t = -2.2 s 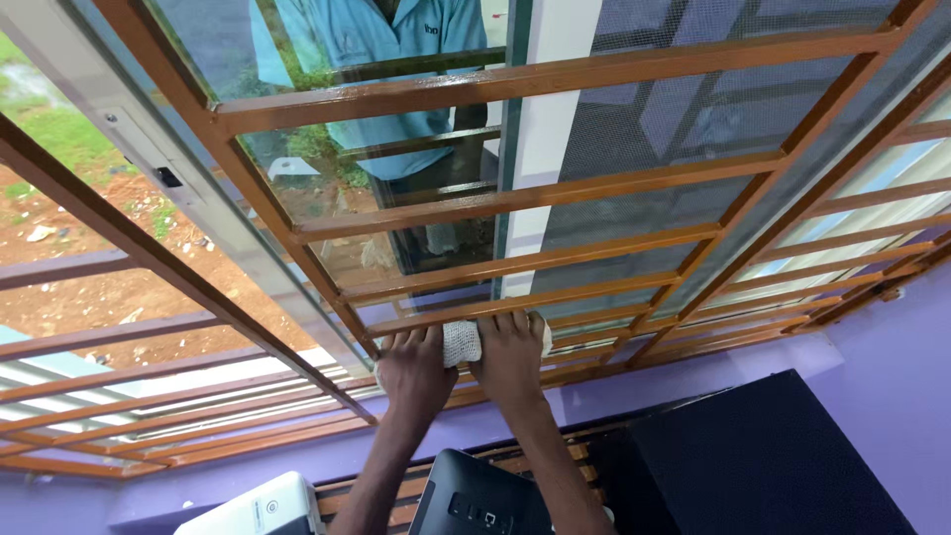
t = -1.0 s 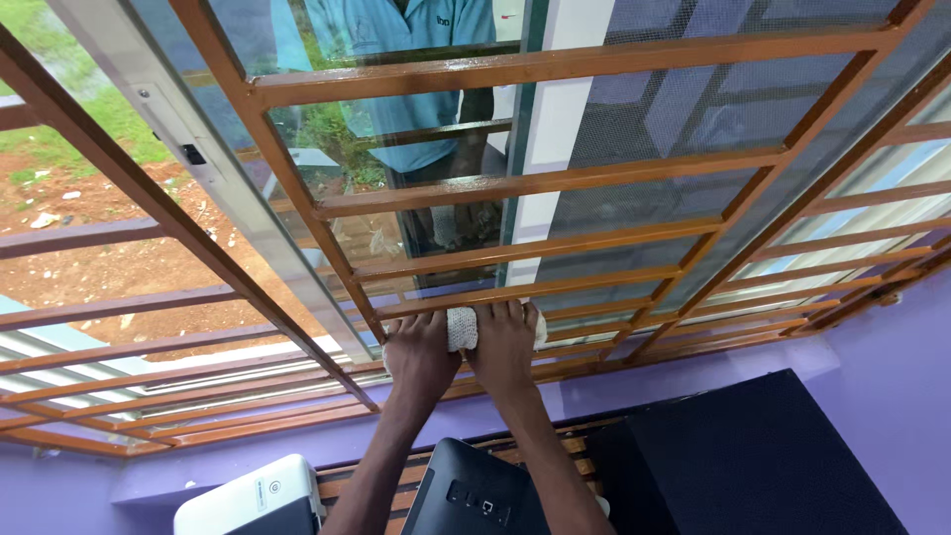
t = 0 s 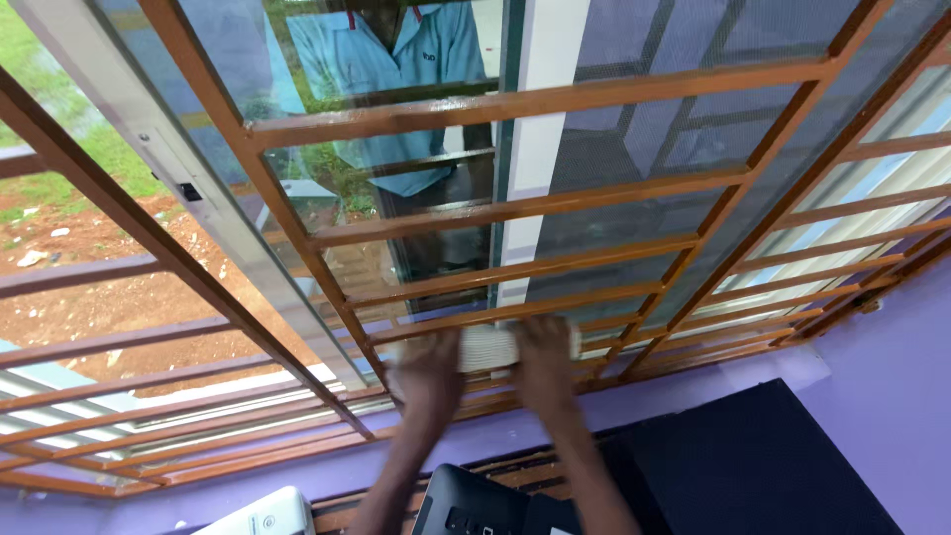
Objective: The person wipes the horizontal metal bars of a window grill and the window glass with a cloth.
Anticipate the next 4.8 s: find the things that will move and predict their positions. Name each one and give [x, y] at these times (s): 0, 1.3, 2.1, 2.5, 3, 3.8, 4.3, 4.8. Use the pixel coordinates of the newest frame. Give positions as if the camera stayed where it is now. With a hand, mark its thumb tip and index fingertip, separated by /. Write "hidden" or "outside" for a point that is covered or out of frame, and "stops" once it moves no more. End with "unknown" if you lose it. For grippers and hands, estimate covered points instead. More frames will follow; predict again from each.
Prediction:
white knitted cloth: [486, 348] [471, 368] [505, 367] [472, 372] [551, 352] [458, 363] [468, 387] [455, 393]
left hand: [449, 371]/[453, 334] [447, 394]/[444, 357] [475, 387]/[475, 364] [456, 391]/[451, 366] [532, 367]/[529, 345] [447, 385]/[442, 345] [443, 411]/[445, 384] [433, 398]/[432, 372]
right hand: [519, 361]/[512, 326] [494, 389]/[485, 343] [533, 375]/[527, 338] [493, 382]/[486, 345] [561, 360]/[565, 331] [469, 384]/[467, 340] [498, 392]/[482, 370] [475, 399]/[467, 382]

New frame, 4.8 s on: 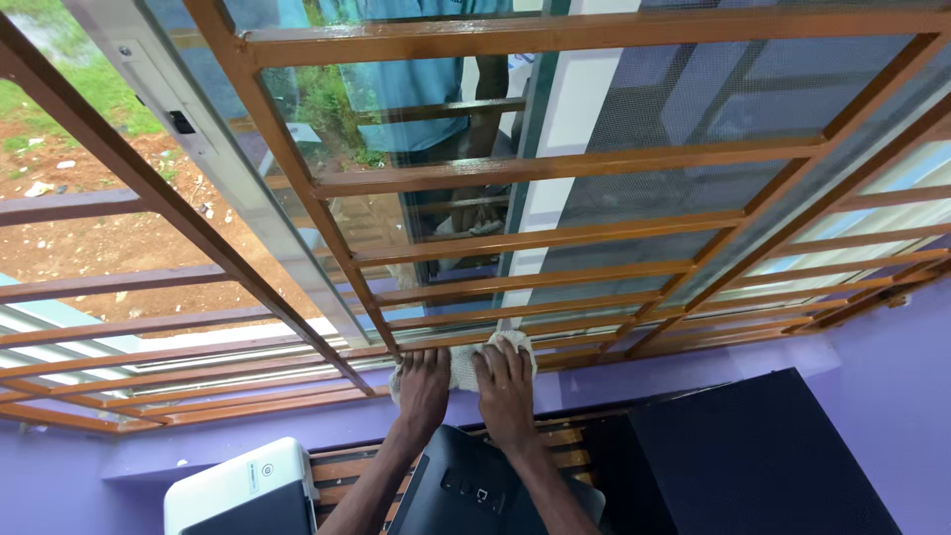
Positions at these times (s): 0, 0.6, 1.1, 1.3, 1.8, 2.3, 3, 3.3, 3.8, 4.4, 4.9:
white knitted cloth: [464, 366] [471, 359] [544, 347] [563, 345] [468, 357] [548, 340] [470, 352] [514, 343] [512, 348] [472, 370] [468, 372]
left hand: [441, 368]/[441, 343] [445, 368]/[445, 340] [523, 356]/[518, 330] [552, 359]/[544, 345] [458, 365]/[452, 355] [530, 345]/[526, 335] [462, 359]/[455, 349] [500, 352]/[489, 342] [501, 361]/[493, 328] [448, 391]/[454, 366] [446, 381]/[446, 349]
right hand: [483, 373]/[477, 356] [494, 381]/[491, 337] [565, 346]/[566, 330] [571, 348]/[582, 318] [483, 357]/[483, 336] [570, 336]/[570, 314] [486, 355]/[486, 328] [537, 345]/[536, 322] [537, 345]/[537, 314] [495, 384]/[490, 353] [499, 383]/[489, 355]

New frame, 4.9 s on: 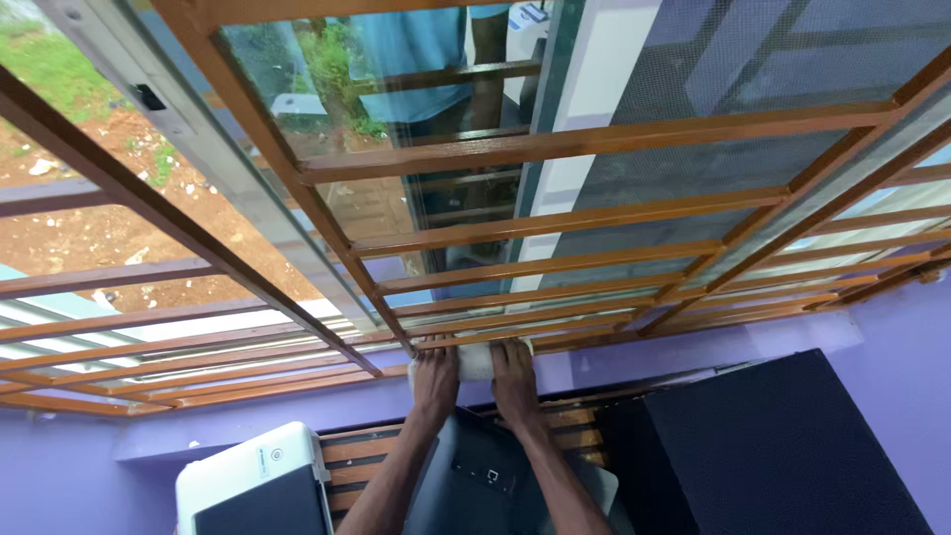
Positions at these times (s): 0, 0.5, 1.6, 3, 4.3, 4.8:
white knitted cloth: [474, 361] [498, 349] [492, 341] [476, 359] [540, 346] [516, 348]
left hand: [452, 371]/[451, 338] [474, 354]/[474, 343] [466, 344]/[463, 337] [453, 376]/[456, 350] [533, 363]/[528, 329] [494, 366]/[497, 338]
right hand: [505, 371]/[494, 344] [524, 345]/[514, 326] [514, 332]/[516, 321] [499, 366]/[492, 341] [566, 342]/[568, 335] [541, 343]/[533, 327]

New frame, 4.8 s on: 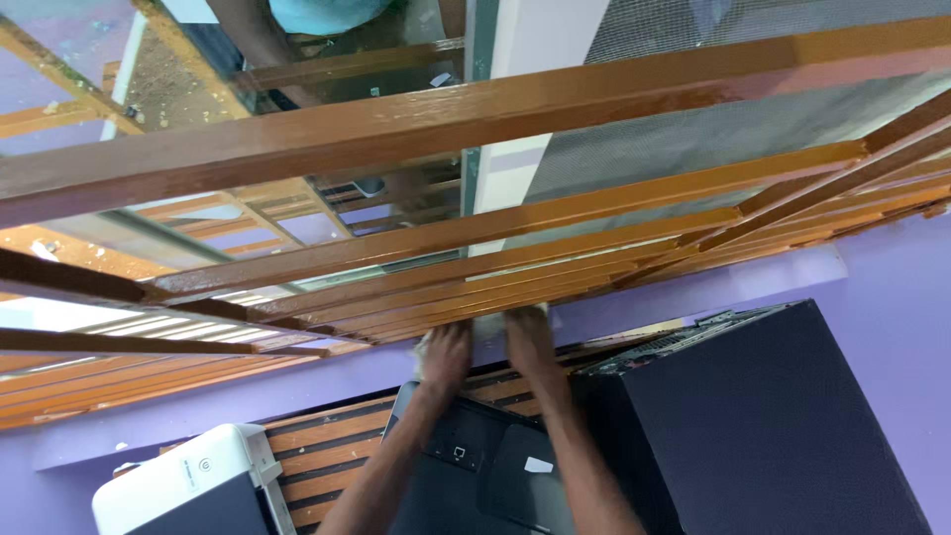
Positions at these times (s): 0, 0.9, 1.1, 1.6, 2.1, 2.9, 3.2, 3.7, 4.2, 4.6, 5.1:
white knitted cloth: [487, 328] [496, 325] [505, 327] [430, 342] [531, 326] [502, 410] outside outside outside outside outside
left hand: [464, 349]/[466, 319] [483, 338]/[479, 313] [489, 337]/[488, 315] [418, 351]/[420, 331] [513, 341]/[514, 326] [477, 401]/[490, 380] outside/[608, 520] outside outside outside outside
right hand: [515, 323]/[506, 304] [525, 321]/[523, 312] [537, 319]/[533, 309] [449, 329]/[445, 309] [550, 309]/[551, 299] [534, 406]/[537, 382] outside outside outside outside outside

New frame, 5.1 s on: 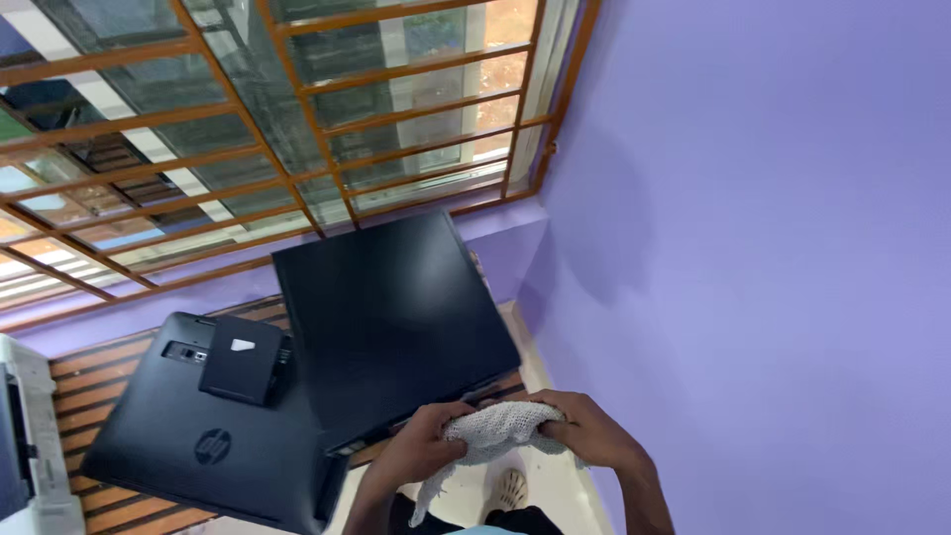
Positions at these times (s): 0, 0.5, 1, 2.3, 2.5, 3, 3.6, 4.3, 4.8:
white knitted cloth: [495, 429] [524, 379] [516, 311] [484, 218] [472, 177] [434, 36] [426, 53] [430, 58] [464, 32]
left hand: [462, 451]/[480, 424] [499, 398]/[509, 376] [493, 329]/[501, 307] [485, 235]/[470, 217] [466, 201]/[453, 179] [411, 75]/[404, 31] [413, 94]/[379, 41] [404, 88]/[391, 65] [443, 66]/[425, 31]
right hand: [541, 431]/[521, 407] [566, 381]/[549, 357] [548, 314]/[538, 296] [501, 203]/[482, 205] [498, 163]/[473, 159] [481, 34]/[462, 7] [462, 48]/[451, 24] [459, 36]/[455, 30] [494, 10]/[489, 4]

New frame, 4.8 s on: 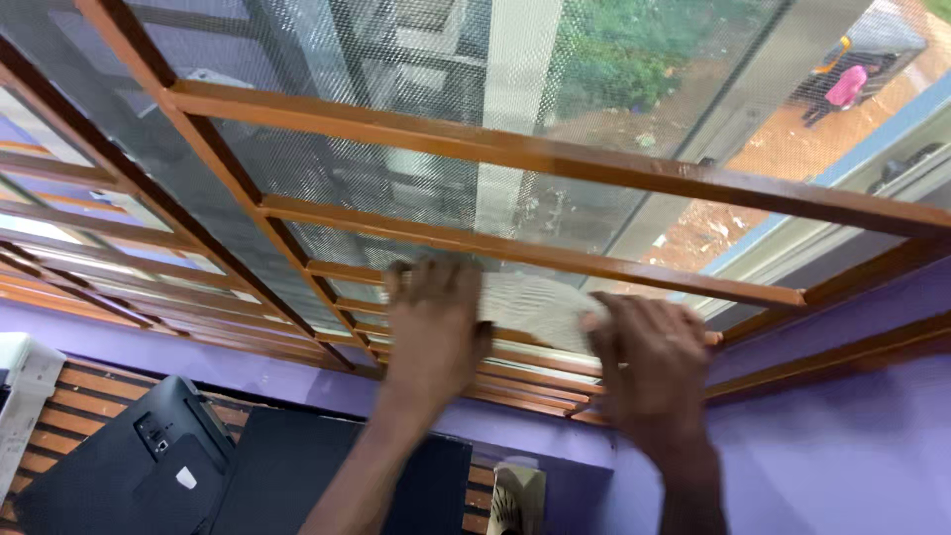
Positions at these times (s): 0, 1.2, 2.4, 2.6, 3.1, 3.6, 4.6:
white knitted cloth: [532, 311] [452, 287] [427, 317] [422, 314] [452, 323] [395, 306] [379, 310]
left hand: [480, 327]/[475, 275] [424, 311]/[408, 272] [404, 327]/[415, 282] [395, 316]/[395, 285] [417, 341]/[423, 309] [373, 322]/[375, 268] [357, 321]/[353, 287]
right hand: [594, 320]/[597, 295] [494, 305]/[512, 298] [454, 318]/[472, 331] [453, 322]/[468, 335] [492, 319]/[494, 330] [438, 308]/[446, 321] [424, 310]/[433, 324]

